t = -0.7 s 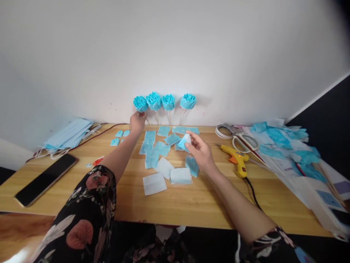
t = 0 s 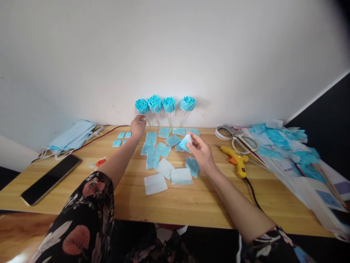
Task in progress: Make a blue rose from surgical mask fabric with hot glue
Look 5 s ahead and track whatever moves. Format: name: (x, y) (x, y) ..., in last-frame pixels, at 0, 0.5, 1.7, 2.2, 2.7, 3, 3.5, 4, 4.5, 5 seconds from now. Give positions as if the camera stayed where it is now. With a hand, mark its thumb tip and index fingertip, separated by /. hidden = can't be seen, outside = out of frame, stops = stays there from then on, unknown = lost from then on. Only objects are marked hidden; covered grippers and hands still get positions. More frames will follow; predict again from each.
left hand: (143, 121)/(145, 118) (163, 123)/(164, 121) (169, 119)/(170, 117) (165, 126)/(165, 128) (153, 122)/(154, 119) (157, 119)/(156, 116) (158, 116)/(159, 117) (162, 123)/(163, 125) (182, 118)/(181, 121) (181, 118)/(182, 123)

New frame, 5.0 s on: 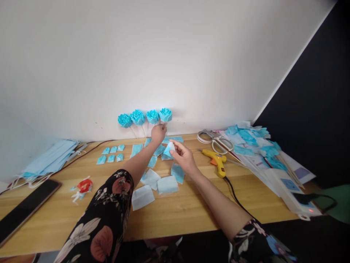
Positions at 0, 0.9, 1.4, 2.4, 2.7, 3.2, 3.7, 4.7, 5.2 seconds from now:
folded blue and white mask fabric petal: (170, 149) (169, 150) (168, 149) (157, 152) (156, 156) (159, 156) (160, 158) (148, 151) (156, 155)
left hand: (165, 127)/(166, 132) (155, 128)/(156, 131) (151, 134)/(152, 137) (154, 156)/(152, 159) (154, 159)/(152, 163) (157, 160)/(156, 164) (158, 162)/(153, 169) (146, 153)/(143, 162) (156, 159)/(152, 163)
right hand: (170, 151)/(169, 140) (170, 151)/(169, 141) (169, 151)/(169, 141) (160, 150)/(157, 140) (159, 156)/(157, 145) (158, 158)/(157, 146) (157, 158)/(157, 144) (165, 150)/(166, 152) (157, 160)/(157, 153)

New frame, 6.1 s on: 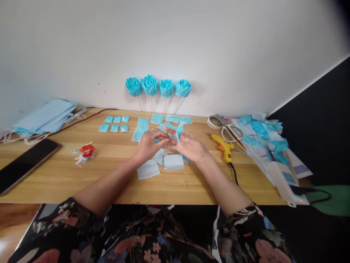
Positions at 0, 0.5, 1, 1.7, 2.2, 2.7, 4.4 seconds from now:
folded blue and white mask fabric petal: (180, 130) (186, 127) (179, 132) (175, 133) (176, 128) (171, 130) (188, 120)
left hand: (170, 139)/(169, 138) (161, 128)/(162, 132) (160, 134)/(162, 136) (155, 134)/(154, 137) (155, 132)/(154, 136) (157, 131)/(155, 137) unknown
right hand: (180, 135)/(173, 134) (185, 131)/(179, 130) (181, 137)/(172, 132) (177, 138)/(169, 136) (175, 132)/(171, 133) (171, 134)/(168, 134) (188, 118)/(190, 111)

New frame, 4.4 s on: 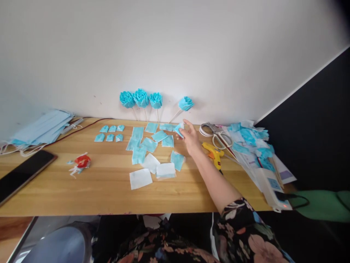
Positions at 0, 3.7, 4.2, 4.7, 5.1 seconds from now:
folded blue and white mask fabric petal: (179, 129) (167, 139) (165, 147) (164, 139) (162, 142)
right hand: (179, 128)/(182, 120) (170, 134)/(166, 127) (168, 140)/(165, 130) (171, 134)/(167, 125) (168, 139)/(162, 138)

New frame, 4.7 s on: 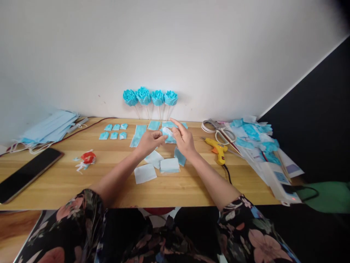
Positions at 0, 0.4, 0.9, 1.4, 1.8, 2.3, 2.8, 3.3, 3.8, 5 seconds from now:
right hand: (174, 129)/(169, 121) (171, 133)/(166, 134) (170, 134)/(173, 139) (171, 134)/(172, 141) (169, 136)/(174, 142) (175, 130)/(169, 132) (170, 135)/(167, 137) (167, 138)/(174, 144) (166, 141)/(176, 146) (168, 137)/(172, 143)

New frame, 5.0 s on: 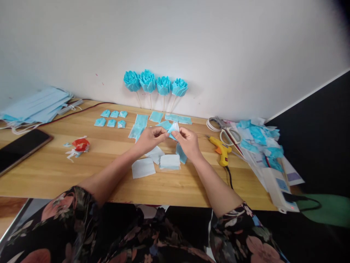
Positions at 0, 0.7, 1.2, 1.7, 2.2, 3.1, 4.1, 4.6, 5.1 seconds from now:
left hand: (170, 134)/(165, 139) (169, 137)/(165, 141) (165, 126)/(160, 138) (166, 131)/(160, 138) stops
right hand: (172, 131)/(176, 139) (179, 126)/(172, 127) (173, 131)/(173, 135) (174, 129)/(170, 134) (172, 131)/(175, 138) (169, 133)/(171, 137) (174, 130)/(178, 138) (178, 125)/(175, 130) (178, 126)/(172, 132)

